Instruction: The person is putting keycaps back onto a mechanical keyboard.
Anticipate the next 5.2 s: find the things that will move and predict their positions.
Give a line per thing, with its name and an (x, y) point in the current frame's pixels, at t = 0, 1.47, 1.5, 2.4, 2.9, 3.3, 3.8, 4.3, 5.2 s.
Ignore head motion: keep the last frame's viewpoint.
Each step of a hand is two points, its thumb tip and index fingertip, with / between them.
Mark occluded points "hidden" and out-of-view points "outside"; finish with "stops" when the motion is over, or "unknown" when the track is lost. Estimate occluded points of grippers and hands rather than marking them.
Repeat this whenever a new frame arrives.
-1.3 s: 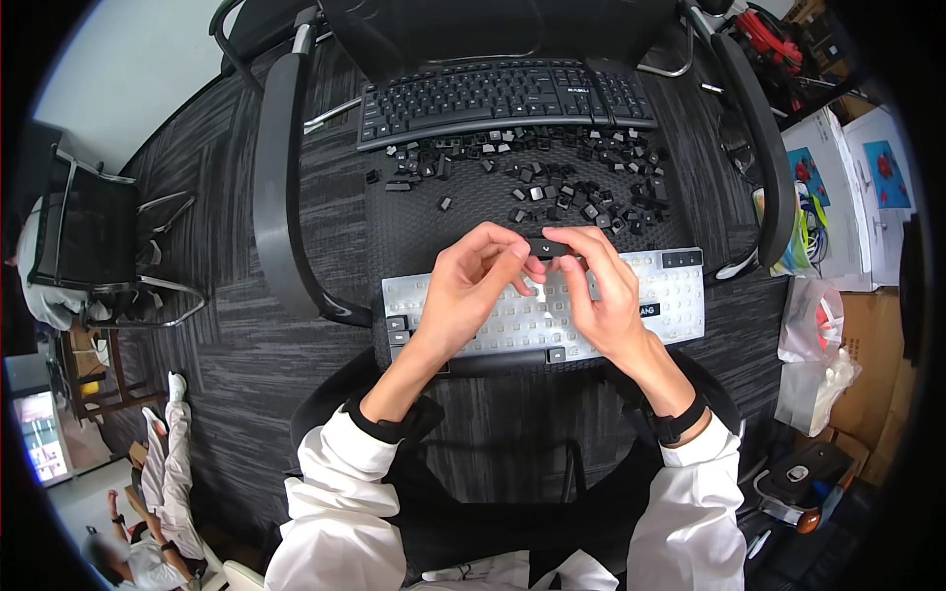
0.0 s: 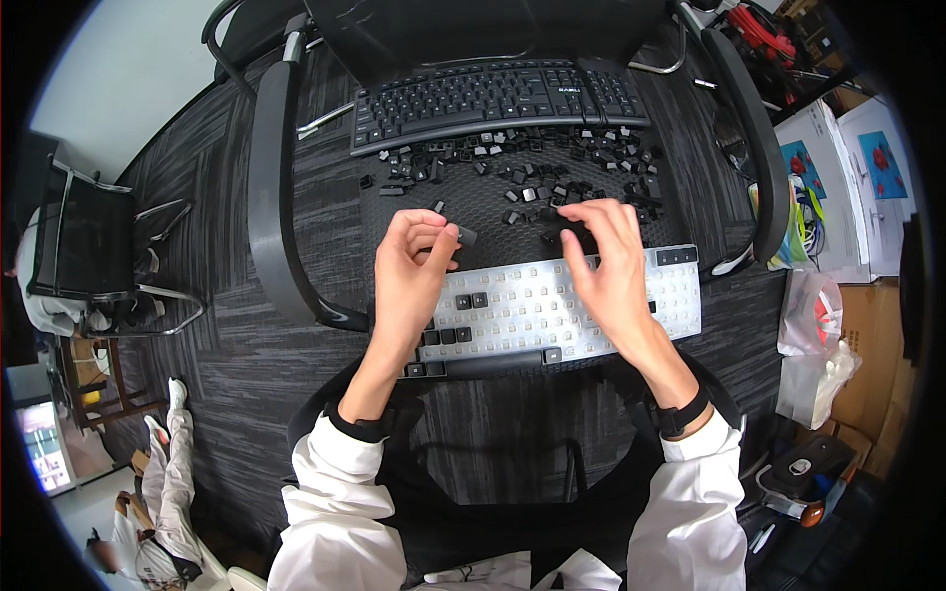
wide black keycap: (464, 235) (499, 227) stops
small square black keycap: hidden (597, 220) (597, 220) (557, 269) (560, 285) (550, 280) (536, 284) stops
left hand: (456, 230)/(450, 222) (483, 249)/(484, 224) (485, 249)/(486, 224) (531, 267)/(529, 245) (554, 290)/(553, 270) (538, 275)/(538, 262) (527, 286)/(526, 269) stops
right hand: (571, 236)/(568, 211) (603, 235)/(604, 214) (602, 234)/(604, 213) (562, 283)/(569, 262) (561, 301)/(565, 280) (554, 295)/(557, 274) (541, 297)/(544, 279) stops

